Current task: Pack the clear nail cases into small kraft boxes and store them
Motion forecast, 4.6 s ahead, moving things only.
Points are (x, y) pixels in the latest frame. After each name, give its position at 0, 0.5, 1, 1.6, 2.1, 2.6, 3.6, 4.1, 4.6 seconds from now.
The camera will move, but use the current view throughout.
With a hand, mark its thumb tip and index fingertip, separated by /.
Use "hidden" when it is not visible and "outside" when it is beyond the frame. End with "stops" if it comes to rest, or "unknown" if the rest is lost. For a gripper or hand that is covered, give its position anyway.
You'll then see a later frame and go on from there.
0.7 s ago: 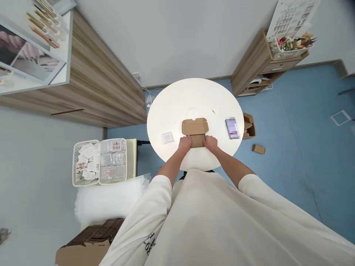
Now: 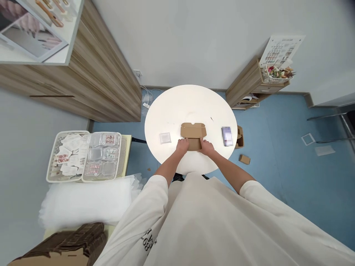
small kraft cardboard box: (194, 137) (193, 138) (193, 137) (194, 136) (194, 136) (195, 137) (194, 140) (194, 146) (193, 147)
bubble-wrapped nail case: (165, 137) (165, 137) (167, 137) (194, 143) (193, 144) (193, 144) (193, 144) hidden hidden
left hand: (187, 151)/(189, 138) (166, 138)/(162, 136) (165, 140)/(163, 140) (192, 145)/(190, 144) (184, 138)/(183, 137) (184, 131)/(184, 133) (180, 127)/(186, 134) (186, 150)/(186, 145) (187, 158)/(187, 149)
right hand: (198, 151)/(200, 138) (198, 150)/(200, 138) (199, 151)/(200, 138) (199, 151)/(200, 139) (199, 151)/(201, 139) (206, 132)/(205, 134) (212, 130)/(203, 134) (204, 148)/(203, 144) (203, 157)/(201, 149)

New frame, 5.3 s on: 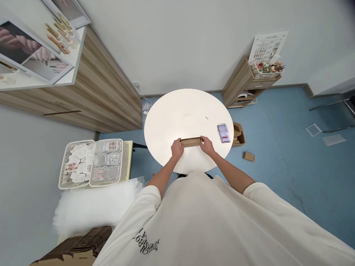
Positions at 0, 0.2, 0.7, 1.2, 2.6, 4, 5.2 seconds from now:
small kraft cardboard box: (191, 142) (191, 142) (191, 142) (191, 143) (188, 146) (245, 140) hidden
left hand: (182, 144)/(182, 139) (182, 145)/(182, 140) (181, 144)/(183, 139) (182, 152)/(182, 140) (183, 153)/(180, 145) (241, 147)/(241, 138) (257, 142)/(257, 135)
right hand: (201, 143)/(199, 137) (201, 143)/(199, 137) (201, 143)/(198, 137) (199, 150)/(200, 138) (195, 152)/(196, 149) (251, 146)/(251, 147) (257, 144)/(254, 143)

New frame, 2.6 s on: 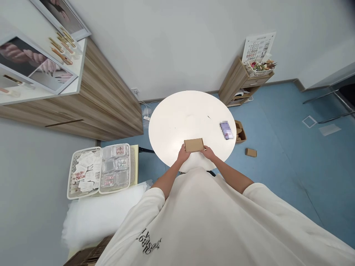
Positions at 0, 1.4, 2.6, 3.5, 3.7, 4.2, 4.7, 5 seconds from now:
small kraft cardboard box: (194, 145) (249, 134) hidden hidden hidden hidden hidden hidden
left hand: (190, 152)/(186, 144) (246, 142)/(245, 132) (260, 136)/(259, 129) (212, 152)/(208, 145) (198, 158)/(195, 150) (177, 162)/(171, 156) (148, 172)/(143, 167) (126, 178)/(123, 171)
right hand: (201, 150)/(202, 147) (255, 140)/(255, 141) (260, 138)/(256, 137) (218, 144)/(215, 143) (206, 150)/(203, 149) (181, 151)/(179, 151) (155, 161)/(152, 161) (136, 167)/(135, 166)

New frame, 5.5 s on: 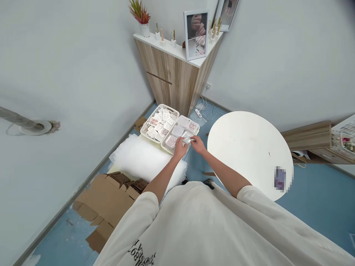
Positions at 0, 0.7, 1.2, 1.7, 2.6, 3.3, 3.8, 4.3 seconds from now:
clear plastic nail case: (187, 138) (187, 138) (207, 142) (241, 160) (247, 166) stops
left hand: (185, 145)/(186, 138) (187, 144)/(184, 138) (209, 151)/(207, 144) (245, 169)/(241, 161) (251, 175)/(248, 168) (236, 160)/(233, 154) (199, 147)/(198, 141) (164, 151)/(163, 145)
right hand: (192, 142)/(190, 138) (191, 143)/(190, 139) (213, 148)/(212, 144) (247, 166)/(246, 162) (253, 174)/(251, 168) (245, 160)/(241, 155) (206, 146)/(203, 143) (174, 146)/(170, 145)

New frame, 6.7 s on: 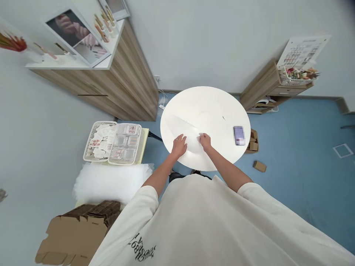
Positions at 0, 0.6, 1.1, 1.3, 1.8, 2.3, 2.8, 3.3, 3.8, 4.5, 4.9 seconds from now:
clear plastic nail case: (206, 139) (206, 139) (206, 139) (206, 139) (207, 139) (196, 142) (210, 137) (210, 142) (208, 143) (199, 141) (202, 141)
translucent bubble wrap sheet: (187, 134) (207, 138) (210, 138) (213, 138) (221, 135) (220, 135) (210, 135) (210, 136) (202, 134) stops
left hand: (186, 144)/(187, 137) (198, 150)/(199, 144) (199, 148)/(200, 143) (199, 147)/(200, 142) (204, 143)/(208, 136) (196, 147)/(194, 140) (211, 142)/(209, 134) (209, 147)/(211, 140) (199, 142)/(202, 138) (193, 150)/(197, 144) (194, 152)/(196, 146)
right hand: (201, 136)/(199, 135) (217, 144)/(216, 141) (214, 151)/(212, 147) (220, 152)/(218, 147) (218, 151)/(216, 146) (214, 148)/(213, 144) (206, 152)/(207, 144) (209, 161)/(205, 153) (216, 151)/(218, 145) (202, 146)/(201, 136) (203, 145)/(204, 136)

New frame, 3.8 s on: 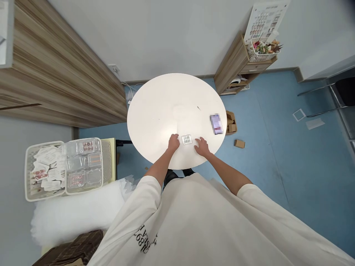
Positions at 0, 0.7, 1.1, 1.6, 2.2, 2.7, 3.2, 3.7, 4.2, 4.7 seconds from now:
clear plastic nail case: (186, 139) (176, 140) (180, 139) (180, 138) (181, 138) (180, 139) (181, 137) (182, 138) (181, 141) (179, 134)
translucent bubble wrap sheet: (187, 132) (187, 132) (187, 132) (187, 132) (181, 131) (178, 130) (180, 127) (181, 128) (181, 128) (179, 125)
left hand: (177, 140)/(179, 135) (172, 151)/(174, 144) (173, 152)/(174, 145) (177, 147)/(176, 139) (177, 143)/(177, 135) (171, 140)/(170, 135) (178, 144)/(182, 138) (178, 143)/(181, 137) (180, 146)/(181, 141) (177, 135)/(177, 135)
right hand: (196, 146)/(197, 139) (181, 144)/(178, 134) (181, 143)/(181, 132) (189, 151)/(189, 145) (190, 149)/(188, 147) (187, 137)/(186, 137) (185, 134)/(186, 134) (187, 143)/(183, 139) (186, 144)/(182, 142) (182, 135)/(180, 134)

